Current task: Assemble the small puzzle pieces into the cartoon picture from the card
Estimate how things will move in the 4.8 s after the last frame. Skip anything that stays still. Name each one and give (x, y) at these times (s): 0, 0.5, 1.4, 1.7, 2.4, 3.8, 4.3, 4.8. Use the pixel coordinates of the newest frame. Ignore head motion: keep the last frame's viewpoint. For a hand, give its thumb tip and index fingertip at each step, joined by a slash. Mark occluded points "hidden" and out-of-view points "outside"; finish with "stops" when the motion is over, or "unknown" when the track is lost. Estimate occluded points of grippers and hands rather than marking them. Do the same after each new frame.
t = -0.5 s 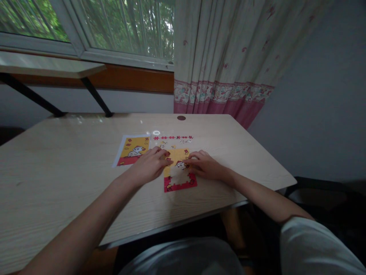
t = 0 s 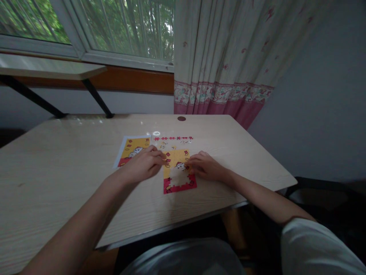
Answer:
white puzzle piece with black stripes: (190, 142) (190, 142) (190, 142) (190, 142) (198, 149) (178, 162) (178, 166) (178, 168)
left hand: (161, 163)/(168, 166) (160, 167)/(167, 171) (160, 173)/(166, 176) (160, 173)/(166, 176) (161, 173)/(167, 175) (173, 166)/(173, 161) (170, 169)/(175, 166) (168, 173)/(177, 172)
right hand: (191, 172)/(185, 166) (191, 172)/(186, 169) (190, 170)/(187, 169) (193, 148)/(189, 144) (200, 151)/(199, 150) (182, 163)/(183, 162) (182, 168)/(184, 168) (183, 169)/(184, 169)

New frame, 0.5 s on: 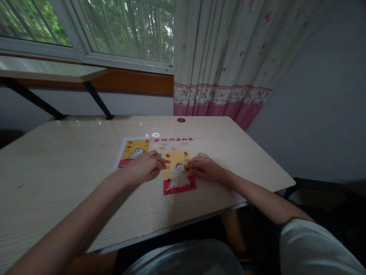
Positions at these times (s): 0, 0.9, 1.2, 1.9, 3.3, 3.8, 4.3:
white puzzle piece with black stripes: (189, 144) (189, 144) (189, 143) (198, 151) (178, 163) (177, 167) (178, 169)
left hand: (160, 168)/(167, 172) (160, 174)/(166, 177) (160, 174)/(166, 177) (161, 174)/(166, 176) (173, 167)/(173, 163) (169, 170)/(175, 167) (168, 174)/(177, 174)
right hand: (190, 173)/(185, 170) (190, 171)/(187, 170) (192, 149)/(188, 145) (199, 152)/(198, 151) (182, 164)/(183, 163) (182, 169)/(184, 169) (183, 171)/(184, 170)

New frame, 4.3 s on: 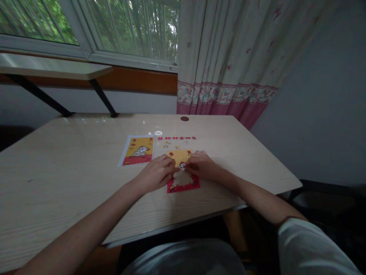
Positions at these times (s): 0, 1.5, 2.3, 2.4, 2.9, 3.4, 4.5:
white puzzle piece with red and black lines: (186, 142) (186, 142) (186, 142) (186, 142) (186, 142) (186, 142) (198, 146)
left hand: (171, 173)/(180, 172) (170, 172)/(180, 171) (162, 166)/(169, 166) (162, 168)/(170, 168) stops
right hand: (186, 169)/(187, 169) (189, 164)/(188, 161) (189, 165)/(188, 162) (189, 164)/(189, 162) (188, 163)/(189, 163) (194, 152)/(191, 151) (197, 149)/(195, 147)

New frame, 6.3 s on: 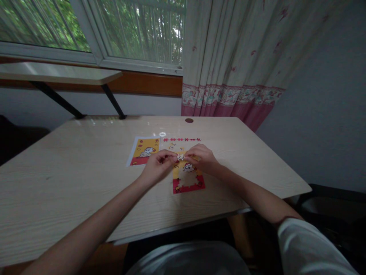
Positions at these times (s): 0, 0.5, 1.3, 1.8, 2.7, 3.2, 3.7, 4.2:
white puzzle piece with red and black lines: (181, 157) (180, 159) (181, 161) (181, 158) (180, 163) (180, 159) (186, 164) (187, 174)
left hand: (177, 159)/(177, 158) (177, 159)/(178, 161) (178, 160)/(178, 162) (179, 163)/(179, 163) (179, 161)/(177, 163) (178, 161)/(177, 163) (174, 164)/(176, 165) (172, 177)/(187, 176)
right hand: (184, 158)/(184, 158) (182, 163)/(184, 161) (184, 164)/(181, 160) (184, 162)/(183, 156) (182, 167)/(180, 160) (183, 162)/(183, 156) (188, 168)/(189, 163) (190, 177)/(190, 172)

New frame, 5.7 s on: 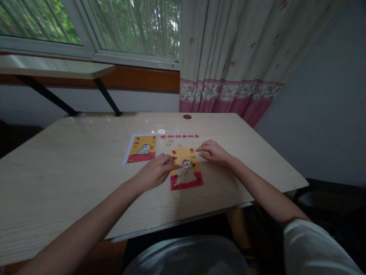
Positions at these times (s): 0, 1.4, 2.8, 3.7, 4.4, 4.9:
yellow and white puzzle piece: (180, 145) (180, 145) (187, 145) (182, 156) (179, 154) (179, 164)
left hand: (170, 169)/(182, 168) (165, 165)/(173, 164) (167, 163)/(176, 164) (179, 159)/(180, 160) (178, 156)/(177, 159) (169, 160)/(172, 161)
right hand: (199, 154)/(195, 152) (181, 147)/(179, 146) (188, 147)/(184, 145) (182, 158)/(184, 156) (181, 158)/(182, 153) (183, 167)/(183, 163)

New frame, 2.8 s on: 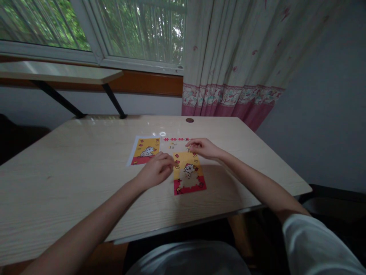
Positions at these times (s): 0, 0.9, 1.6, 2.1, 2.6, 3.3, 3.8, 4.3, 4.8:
yellow and white puzzle piece: (189, 148) (185, 159) (182, 157) (182, 167) (182, 171) (181, 171) (181, 170) (181, 171) (181, 163)
left hand: (170, 166)/(178, 167) (182, 162)/(182, 163) (180, 159)/(179, 162) (172, 162)/(175, 164) (170, 172)/(181, 173) (177, 172)/(179, 170) (179, 175)/(178, 172) (177, 178)/(177, 167) (182, 166)/(181, 168)
right hand: (190, 150)/(186, 148) (184, 161)/(186, 159) (184, 161)/(184, 155) (186, 169)/(186, 166) (186, 174)/(185, 170) (185, 173)/(185, 171) (185, 174)/(182, 171) (182, 176)/(180, 172) (183, 165)/(181, 162)

